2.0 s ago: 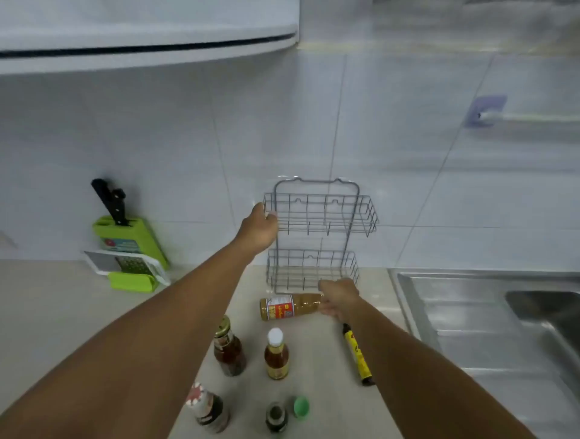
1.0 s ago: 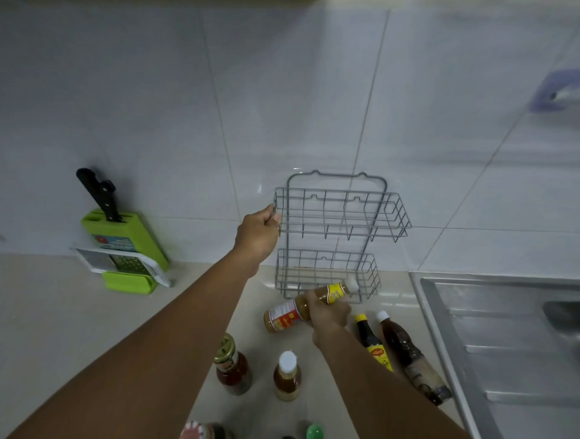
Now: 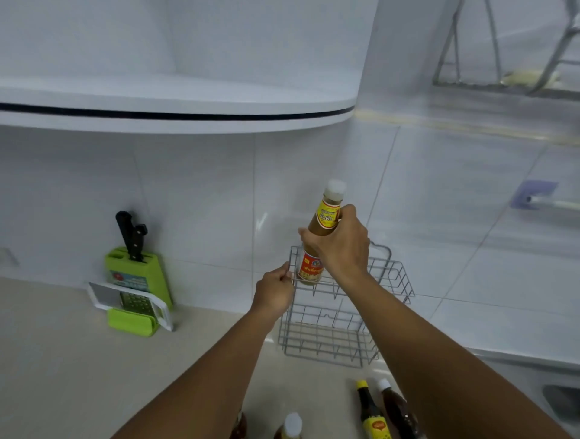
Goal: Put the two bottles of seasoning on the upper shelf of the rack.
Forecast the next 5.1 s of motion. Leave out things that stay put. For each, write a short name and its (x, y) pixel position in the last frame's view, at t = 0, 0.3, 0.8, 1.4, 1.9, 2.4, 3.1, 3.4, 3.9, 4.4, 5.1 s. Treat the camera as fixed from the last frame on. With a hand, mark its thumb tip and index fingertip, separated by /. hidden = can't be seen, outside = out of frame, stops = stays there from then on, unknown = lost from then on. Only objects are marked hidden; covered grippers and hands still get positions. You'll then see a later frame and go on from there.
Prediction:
tall tan sauce bottle with yellow and red labels: (321, 232) (306, 240) stops
Maggi bottle with yellow cap: (373, 419) (373, 419) (373, 419) (373, 419) (382, 437) (404, 382) (363, 238) (350, 258) (344, 264) (340, 271) (332, 256)
dark brown sauce bottle with white cap: (401, 415) (401, 415) (401, 415) (401, 415) (410, 433) (436, 388) (398, 236) (376, 253) (361, 259) (357, 258) (358, 255)
left hand: (288, 269)/(288, 259) (286, 269)/(292, 258) (279, 268)/(289, 279) (386, 344)/(381, 350) (398, 430)/(364, 417) (422, 383)/(403, 356) (369, 252)/(368, 222) (348, 265)/(348, 245) (346, 240)/(344, 216) (337, 239)/(342, 227) (237, 311)/(262, 301)
right hand: (301, 229)/(331, 219) (286, 237)/(318, 227) (283, 243)/(315, 228) (400, 346)/(400, 338) (401, 437)/(412, 420) (418, 388)/(428, 374) (384, 251)/(398, 226) (367, 264)/(377, 243) (354, 272)/(363, 248) (350, 271)/(358, 252) (343, 297)/(350, 279)

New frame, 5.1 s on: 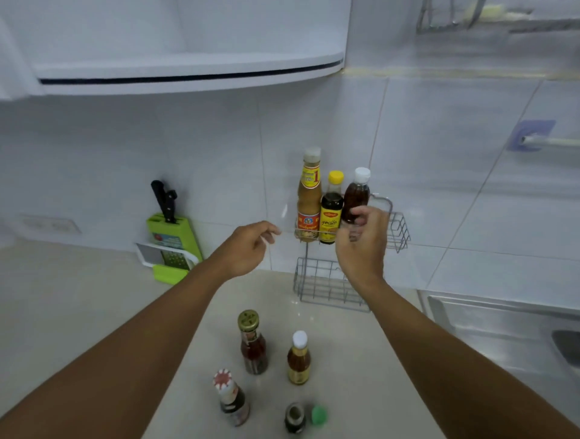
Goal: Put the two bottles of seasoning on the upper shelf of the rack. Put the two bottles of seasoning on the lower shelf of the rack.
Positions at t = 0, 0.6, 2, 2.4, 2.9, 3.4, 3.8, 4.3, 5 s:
red sauce bottle with gold lid: (253, 344) (246, 346) (274, 271) (301, 259) (314, 263) (311, 261) (307, 261) (303, 262) (301, 263)
left hand: (251, 251)/(272, 243) (244, 371)/(252, 338) (297, 283)/(299, 275) (324, 268)/(319, 255) (323, 290)/(321, 244) (279, 282)/(285, 273) (287, 283)/(293, 278) (291, 286)/(303, 285) (280, 287)/(285, 279)
right hand: (337, 235)/(343, 219) (243, 338)/(243, 318) (304, 205)/(307, 224) (328, 196)/(336, 224) (315, 251)/(318, 245) (307, 275)/(313, 259) (308, 277)/(309, 260) (301, 263)/(311, 255) (315, 268)/(319, 255)

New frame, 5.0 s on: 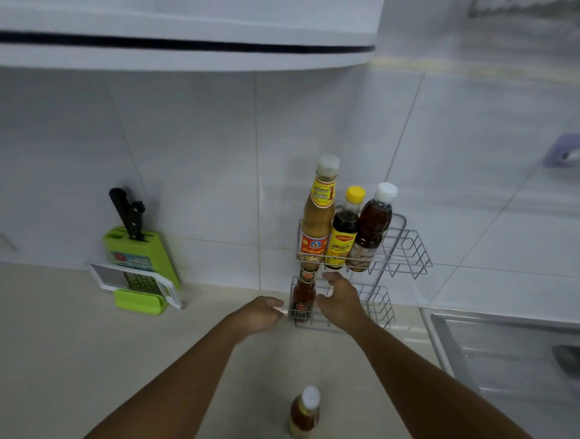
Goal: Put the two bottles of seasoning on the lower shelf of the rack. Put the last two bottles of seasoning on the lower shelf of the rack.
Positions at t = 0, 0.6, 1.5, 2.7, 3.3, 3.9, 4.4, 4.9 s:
chili sauce bottle with white cap and yellow label: (304, 413) (307, 408) (351, 343) (345, 299) (328, 297) (326, 289) stops
left hand: (277, 320)/(281, 306) (284, 396)/(300, 352) (385, 401)/(376, 365) (283, 324)/(285, 304) (290, 326)/(303, 308) (287, 323)/(298, 313) (313, 361)/(324, 337) outside
right hand: (319, 296)/(321, 279) (315, 409)/(315, 394) (413, 285)/(392, 303) (337, 303)/(351, 288) (321, 297)/(330, 289) (328, 306)/(342, 280) (370, 357)/(360, 335) outside

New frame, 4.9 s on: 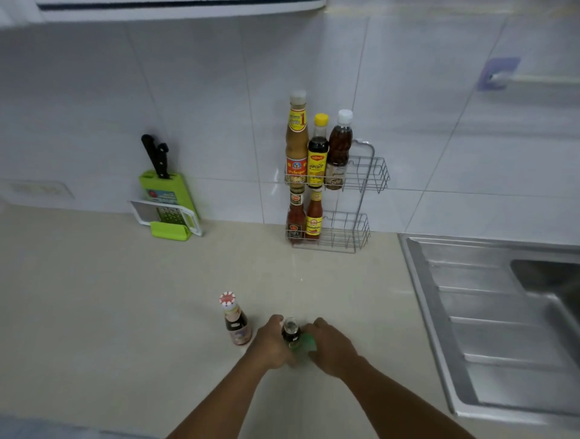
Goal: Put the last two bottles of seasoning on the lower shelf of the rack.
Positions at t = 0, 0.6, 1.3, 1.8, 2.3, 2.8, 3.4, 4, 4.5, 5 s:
small dark bottle with green label: (290, 337) (311, 323) (325, 281) (337, 252) (348, 212) (341, 214) (330, 226) stops
green bottle cap: (307, 342) (321, 301) (346, 243) (360, 213) (368, 195) (345, 202) (332, 212) stops
left hand: (298, 368)/(284, 321) (320, 330)/(319, 308) (329, 263)/(341, 266) (348, 254)/(346, 239) (332, 210)/(326, 205) (321, 200)/(323, 208) (319, 204)/(319, 206) (320, 211)/(316, 209) (313, 221)/(315, 216) (275, 230)/(283, 224)
right hand: (312, 352)/(304, 331) (322, 311)/(312, 294) (338, 220)/(350, 261) (354, 223)/(343, 236) (348, 203)/(348, 208) (333, 218)/(338, 210) (327, 232)/(329, 221) (336, 233)/(333, 219) (329, 231)/(331, 218) (339, 239)/(341, 224)

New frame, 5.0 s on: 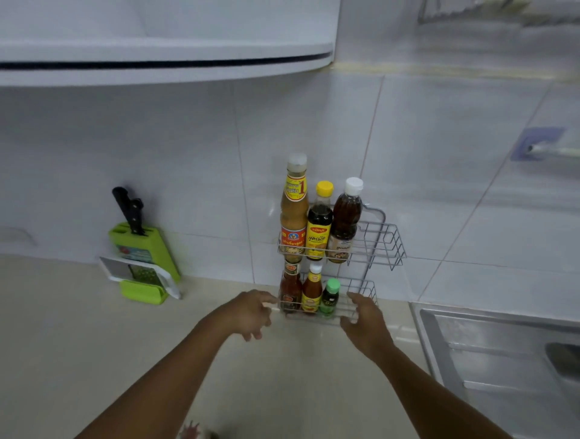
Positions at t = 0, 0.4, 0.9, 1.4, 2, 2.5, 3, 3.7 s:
dark sauce bottle with red and white cap: (195, 432) (195, 432) outside (266, 405) (338, 403) (366, 337) (368, 291) (350, 291)
left hand: (264, 313)/(274, 301) outside outside outside/(248, 404) (328, 436)/(316, 389) (348, 380)/(329, 332) (289, 309)/(273, 291) (293, 309)/(289, 291)
right hand: (342, 321)/(345, 300) outside/(221, 409) outside/(196, 428) (304, 338)/(300, 354) (381, 343)/(383, 380) (363, 323)/(367, 330) (361, 296)/(372, 288) (343, 294)/(353, 285)

